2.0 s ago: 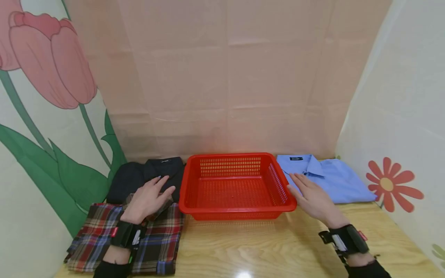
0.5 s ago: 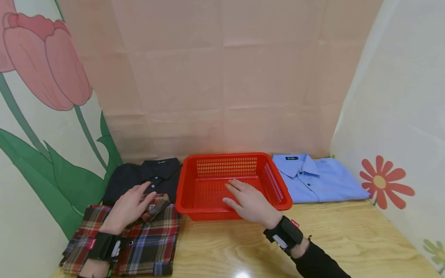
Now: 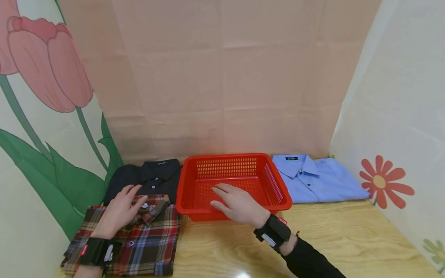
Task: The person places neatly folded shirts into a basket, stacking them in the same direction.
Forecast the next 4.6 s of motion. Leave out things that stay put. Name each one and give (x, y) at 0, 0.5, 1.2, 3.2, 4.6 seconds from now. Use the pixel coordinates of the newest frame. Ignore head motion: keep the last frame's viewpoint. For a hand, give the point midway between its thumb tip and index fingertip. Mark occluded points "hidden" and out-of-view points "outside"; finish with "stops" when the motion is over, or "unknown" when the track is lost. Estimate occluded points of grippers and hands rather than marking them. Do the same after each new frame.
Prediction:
red plaid folded shirt: (127, 238) (127, 238) (127, 238) (130, 236) (127, 220)
left hand: (155, 191) (150, 194) (133, 200) unknown
right hand: (223, 197) (209, 205) (193, 219) (178, 244) (167, 211)

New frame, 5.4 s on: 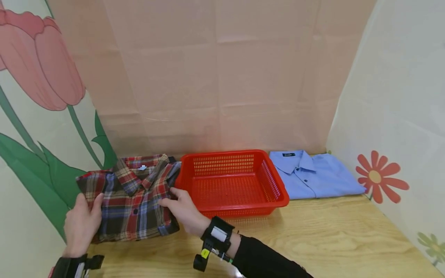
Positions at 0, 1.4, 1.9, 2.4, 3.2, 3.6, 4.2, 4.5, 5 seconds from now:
red plaid folded shirt: (132, 201) (181, 177) (196, 177) (194, 177) (214, 178) (218, 184) stops
left hand: (105, 200) (157, 174) (172, 169) (175, 165) (197, 168) (204, 177) (205, 181) (202, 175) (206, 177)
right hand: (174, 193) (225, 165) (233, 168) (238, 169) (254, 170) (258, 178) (258, 182) (260, 178) (258, 182)

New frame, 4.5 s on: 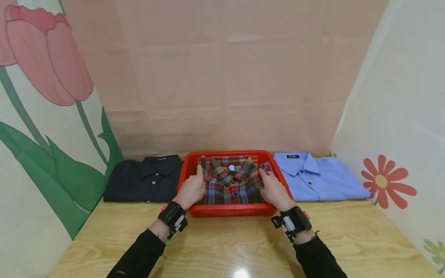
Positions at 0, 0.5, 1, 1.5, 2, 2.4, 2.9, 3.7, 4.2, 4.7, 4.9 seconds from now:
left hand: (215, 173) (219, 175) (225, 193) (226, 191) (225, 183) (215, 185) (203, 187) (180, 183) (168, 192) (168, 197) (167, 198)
right hand: (271, 178) (269, 181) (266, 191) (264, 191) (261, 185) (257, 185) (249, 183) (215, 187) (189, 193) (174, 205) (169, 208)

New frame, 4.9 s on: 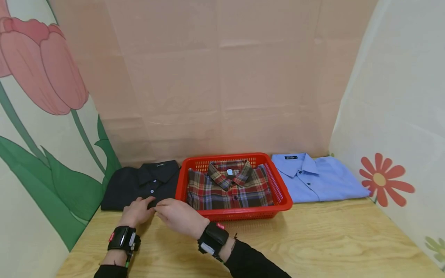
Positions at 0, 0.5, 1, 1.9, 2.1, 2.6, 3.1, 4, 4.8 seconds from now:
black folded shirt: (141, 186) (138, 192) (136, 200) (138, 201) (139, 201) (140, 203) (141, 206) (141, 205) (136, 195)
left hand: (166, 204) (164, 207) (162, 214) (125, 206) (125, 205) (123, 206) (128, 212) (128, 198) (119, 187)
right hand: (168, 214) (165, 229) (174, 223) (178, 218) (178, 216) (180, 213) (176, 218) (171, 212) (163, 201)

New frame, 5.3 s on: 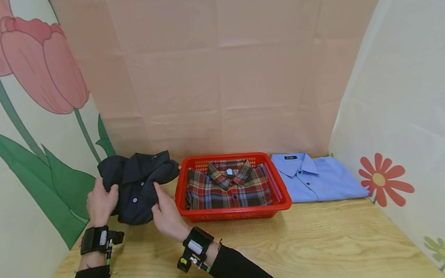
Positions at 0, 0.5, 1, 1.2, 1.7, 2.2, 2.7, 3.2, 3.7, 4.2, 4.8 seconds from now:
black folded shirt: (137, 187) (146, 179) (159, 177) (164, 178) (180, 175) (193, 174) (207, 175) (218, 177) (225, 178) (228, 179) (228, 181)
left hand: (120, 183) (127, 178) (140, 173) (145, 172) (161, 169) (174, 167) (191, 167) (201, 168) (210, 172) (215, 178) (212, 175)
right hand: (165, 191) (183, 179) (199, 172) (204, 172) (221, 171) (236, 168) (246, 166) (256, 167) (264, 167) (269, 169) (271, 173)

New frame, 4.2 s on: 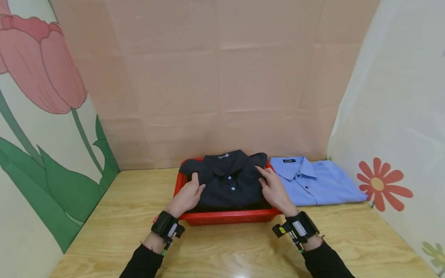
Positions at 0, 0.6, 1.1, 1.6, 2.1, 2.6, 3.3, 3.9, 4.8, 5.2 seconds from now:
left hand: (213, 181) (210, 178) (211, 184) (210, 187) (219, 191) (217, 195) (220, 192) (238, 195) (268, 198) (282, 200)
right hand: (268, 172) (271, 177) (267, 182) (274, 186) (266, 189) (264, 193) (268, 185) (276, 183) (281, 179) (291, 177)

